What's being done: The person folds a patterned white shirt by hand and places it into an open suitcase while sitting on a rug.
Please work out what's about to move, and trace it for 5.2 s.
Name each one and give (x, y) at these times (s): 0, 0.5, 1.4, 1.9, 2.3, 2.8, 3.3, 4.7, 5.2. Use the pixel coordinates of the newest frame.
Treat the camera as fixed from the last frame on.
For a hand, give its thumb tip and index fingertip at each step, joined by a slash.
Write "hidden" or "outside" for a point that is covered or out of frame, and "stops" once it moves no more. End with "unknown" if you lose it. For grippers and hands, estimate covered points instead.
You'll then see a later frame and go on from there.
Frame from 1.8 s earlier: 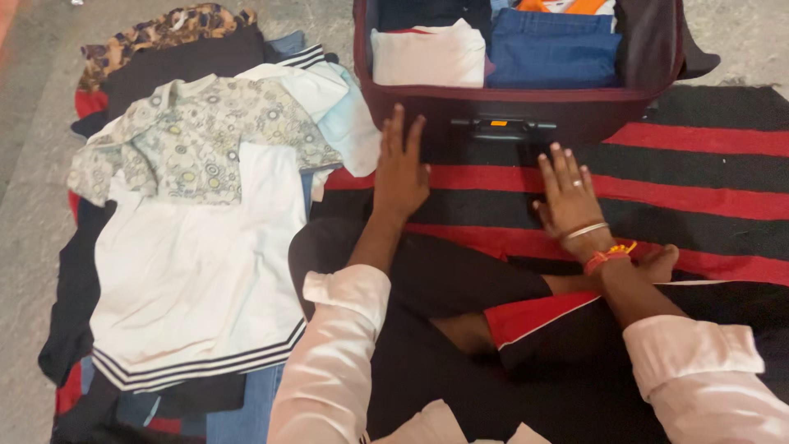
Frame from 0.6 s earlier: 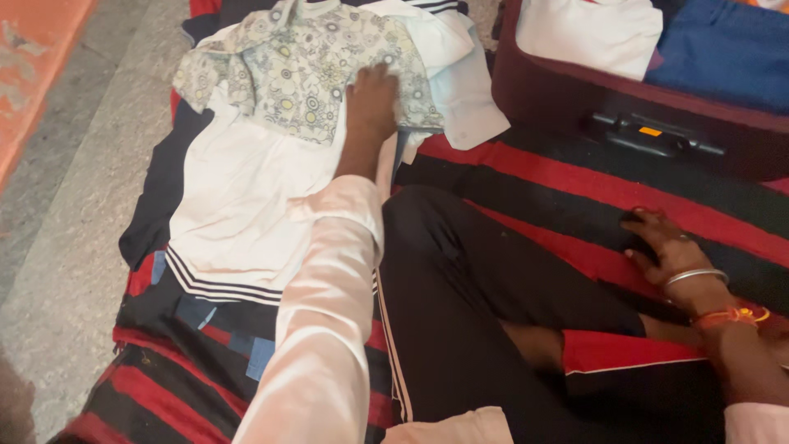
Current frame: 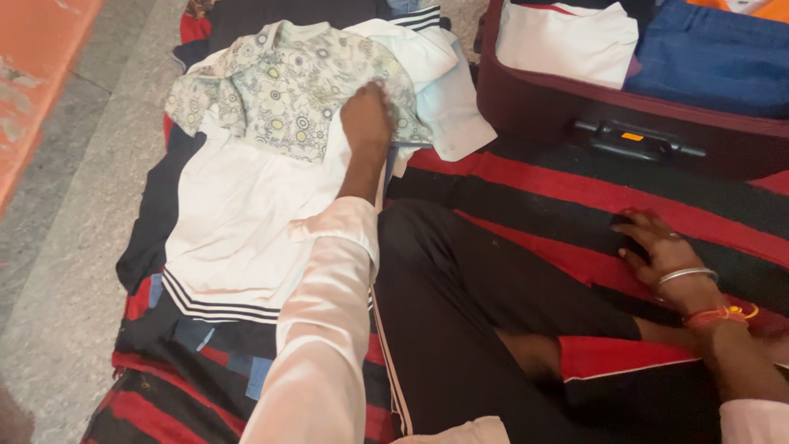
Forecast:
white floral-patterned long-sleeve shirt: (300, 89) (455, 191) (577, 218) (679, 220) (630, 234) (628, 242) (614, 245) (618, 228) (610, 227)
left hand: (384, 103)/(381, 97) (604, 196)/(604, 186) (474, 165)/(489, 153) (542, 124)/(552, 108) (516, 250)/(514, 211) (507, 237)/(511, 231) (511, 251)/(486, 230) (501, 153)/(482, 145) (446, 141)/(442, 130)
right hand: (623, 254)/(615, 226) (642, 226)/(638, 201) (753, 240)/(765, 241) unknown

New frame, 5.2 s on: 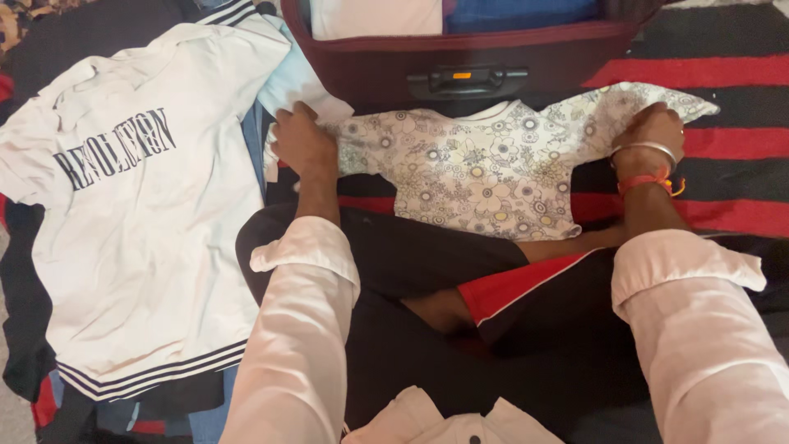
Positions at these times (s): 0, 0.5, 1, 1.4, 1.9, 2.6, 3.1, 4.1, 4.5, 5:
white floral-patterned long-sleeve shirt: (483, 170) (472, 169) (478, 165) (476, 165) (476, 166) (472, 162) (463, 162) (474, 158) (480, 162) (482, 159)
left hand: (324, 133)/(317, 123) (326, 136)/(316, 128) (402, 207)/(389, 186) (392, 203)/(383, 189) (355, 128)/(350, 109) (357, 116)/(351, 104) (420, 183)/(426, 123) (392, 179)/(368, 143) (409, 210)/(400, 196) (401, 194)/(397, 190)
right hand: (629, 129)/(648, 122) (602, 138)/(609, 136) (612, 176)/(613, 182) (638, 176)/(632, 176) (575, 117)/(577, 95) (537, 124)/(542, 96) (494, 170)/(492, 132) (532, 219)/(568, 172) (553, 211)/(564, 195) (550, 217)/(563, 195)

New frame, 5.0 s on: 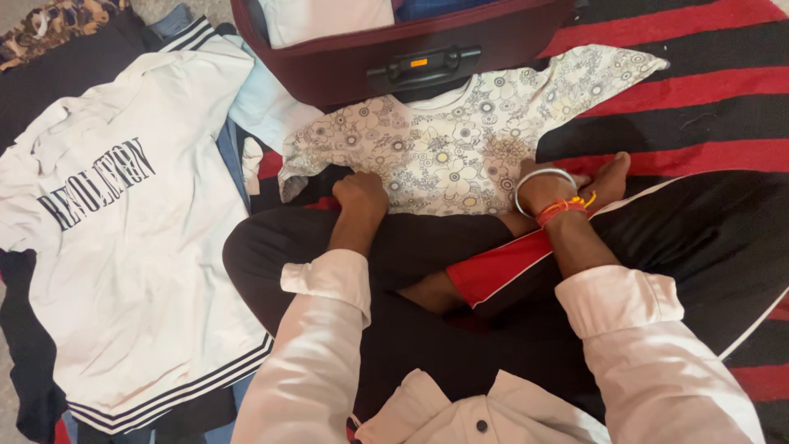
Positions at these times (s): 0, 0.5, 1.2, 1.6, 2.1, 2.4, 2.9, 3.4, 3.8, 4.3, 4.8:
white floral-patterned long-sleeve shirt: (449, 152) (449, 151) (447, 155) (447, 160) (439, 154) (433, 153) (432, 155) (428, 156) (424, 156) (430, 154) (441, 148)
left hand: (377, 195)/(373, 192) (401, 211)/(399, 197) (376, 145)/(356, 124) (344, 126)/(338, 117) (360, 133)/(356, 108) (378, 159)/(356, 115) (312, 148)/(293, 145) (331, 147)/(310, 138) (309, 173)/(303, 174) (280, 142)/(268, 121) (352, 183)/(339, 146)
right hand: (520, 198)/(530, 176) (485, 200)/(488, 159) (506, 136)/(519, 109) (523, 109)/(537, 85) (505, 119)/(505, 95) (462, 159)/(458, 121) (491, 152)/(492, 111) (476, 160)/(472, 133) (475, 159)/(468, 133) (483, 150)/(481, 122) (544, 103)/(565, 76)

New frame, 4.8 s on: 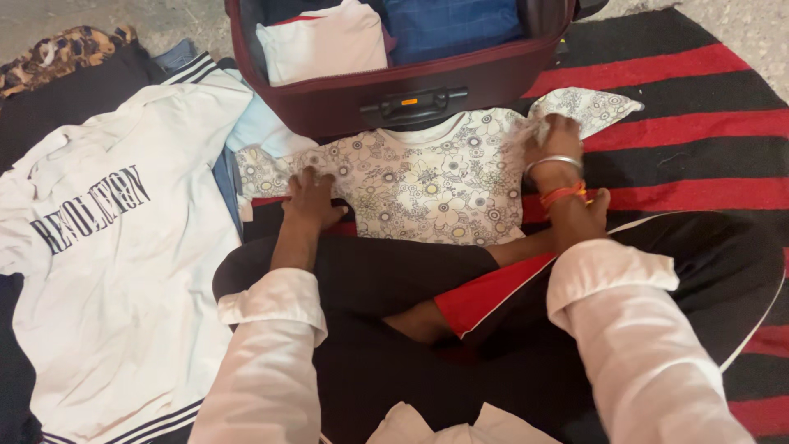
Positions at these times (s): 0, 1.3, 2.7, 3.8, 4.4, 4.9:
white floral-patterned long-sleeve shirt: (433, 180) (433, 180) (450, 201) (453, 203) (439, 194) (429, 192)
left hand: (345, 212)/(333, 176) (383, 225)/(390, 208) (457, 258)/(429, 264) (454, 263)/(427, 267) (398, 235)/(385, 227) (421, 210)/(415, 178)
right hand: (531, 140)/(551, 116) (480, 204)/(488, 193) (482, 243)/(495, 237) (493, 248)/(503, 242) (474, 243)/(480, 236) (451, 200)/(458, 163)

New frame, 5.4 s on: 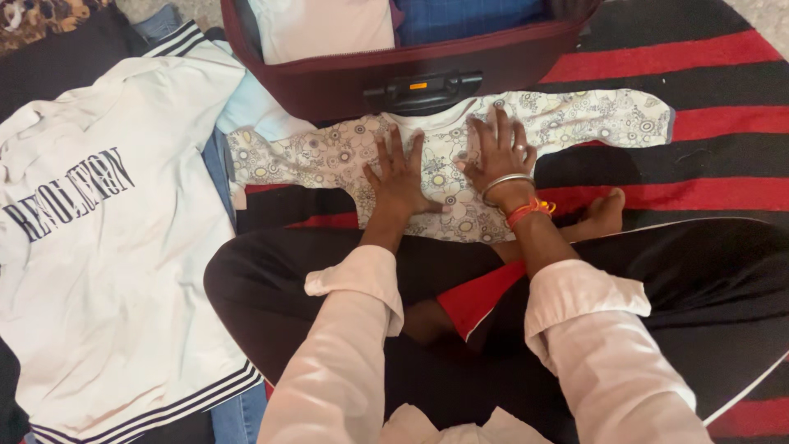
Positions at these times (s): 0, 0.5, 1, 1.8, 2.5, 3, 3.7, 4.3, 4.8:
left hand: (443, 216)/(417, 131) (445, 215)/(412, 126) (442, 216)/(412, 126) (445, 214)/(407, 132) (445, 213)/(401, 134) (438, 212)/(396, 135) (340, 153)/(315, 139) (245, 165)/(232, 160) (256, 167)/(231, 160)
right hand: (459, 167)/(474, 119) (523, 131)/(553, 91) (543, 127)/(565, 88) (477, 159)/(506, 111) (487, 150)/(519, 108) (454, 181)/(458, 127) (432, 202)/(432, 155) (424, 201)/(421, 157) (380, 194)/(374, 156)

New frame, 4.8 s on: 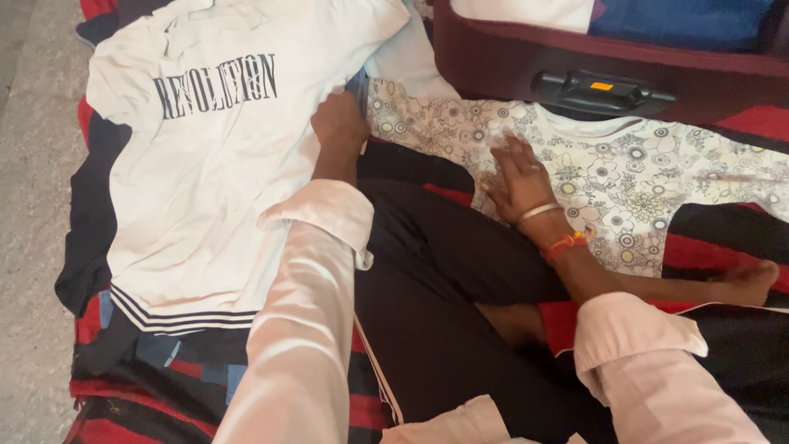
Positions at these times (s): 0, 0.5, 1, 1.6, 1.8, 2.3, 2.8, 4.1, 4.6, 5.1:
white floral-patterned long-sleeve shirt: (577, 183) (583, 176) (584, 172) (584, 172) (584, 172) (584, 172) (586, 167) (564, 170) (556, 167) (590, 168)
left hand: (369, 121)/(348, 107) (355, 112)/(354, 111) (401, 157)/(408, 117) (483, 169)/(488, 145) (615, 224)/(638, 186) (644, 257)/(677, 214) (647, 259)/(679, 216) (636, 239)/(655, 189) (639, 243)/(663, 190) (640, 222)/(661, 174)
right hand: (485, 186)/(494, 147) (461, 171)/(470, 127) (528, 182)/(535, 137) (756, 189)/(779, 173) (731, 197)/(744, 190) outside outside (658, 177)/(661, 160) (771, 171)/outside outside

